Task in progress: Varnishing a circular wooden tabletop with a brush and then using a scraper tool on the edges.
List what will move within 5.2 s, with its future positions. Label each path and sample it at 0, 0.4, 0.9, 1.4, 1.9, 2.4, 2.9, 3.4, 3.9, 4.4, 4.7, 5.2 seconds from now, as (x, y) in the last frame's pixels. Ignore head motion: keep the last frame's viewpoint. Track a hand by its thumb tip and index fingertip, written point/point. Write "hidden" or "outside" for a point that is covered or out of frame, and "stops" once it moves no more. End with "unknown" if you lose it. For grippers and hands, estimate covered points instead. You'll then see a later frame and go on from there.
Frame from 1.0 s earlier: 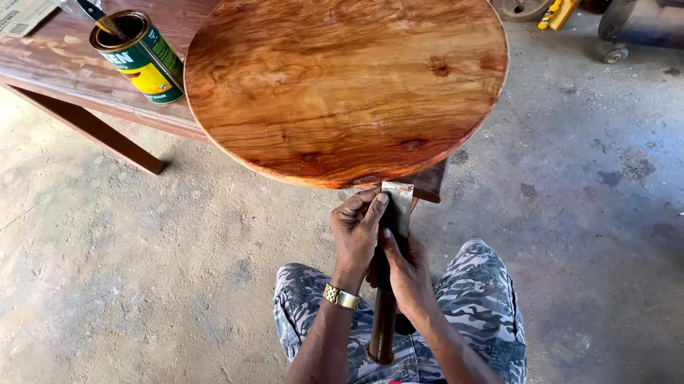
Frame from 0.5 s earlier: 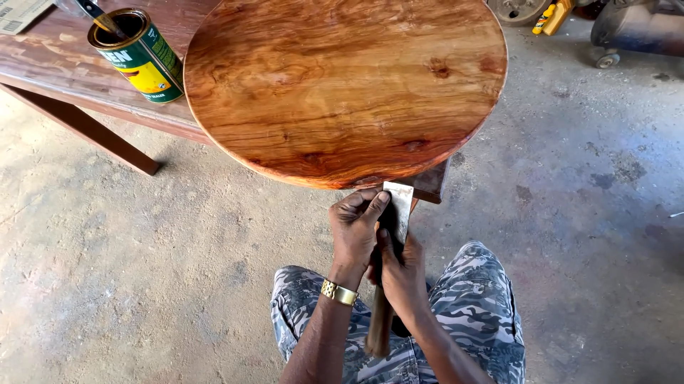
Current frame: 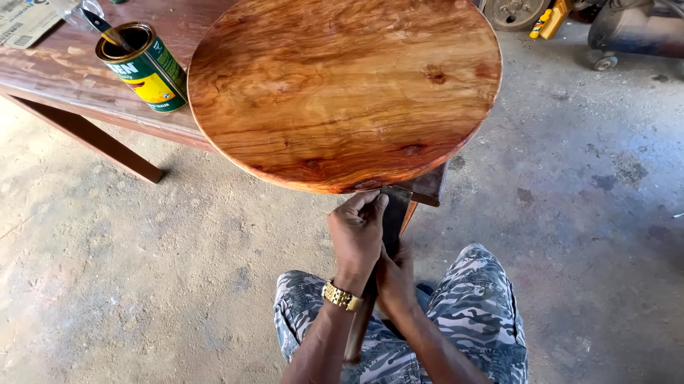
metal chisel scraper with brown handle: (375, 273) (376, 274) (384, 272) (380, 276) (393, 268) (391, 277) (395, 283) (396, 279) (390, 279) (397, 270) (375, 280) (384, 268)
right hand: (377, 239)/(369, 233) (379, 237)/(370, 232) (385, 241)/(374, 241) (381, 235)/(370, 233) (386, 241)/(378, 249) (389, 237)/(381, 243) (389, 232)/(380, 241) (387, 245)/(382, 253) (386, 238)/(377, 248) (381, 233)/(376, 237) (374, 237)/(366, 243) (378, 235)/(372, 242)

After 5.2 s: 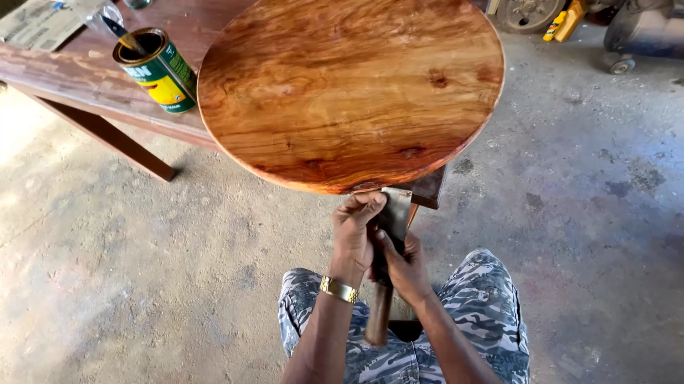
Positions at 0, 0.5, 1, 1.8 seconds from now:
metal chisel scraper with brown handle: (386, 266) (426, 281) (445, 278) (440, 280)
left hand: (379, 197)/(377, 197) (388, 187)/(389, 190) (355, 191)/(364, 193) (359, 188)/(369, 189)
right hand: (381, 233)/(375, 240) (421, 255)/(416, 267) (444, 248)/(438, 257) (442, 249)/(435, 260)

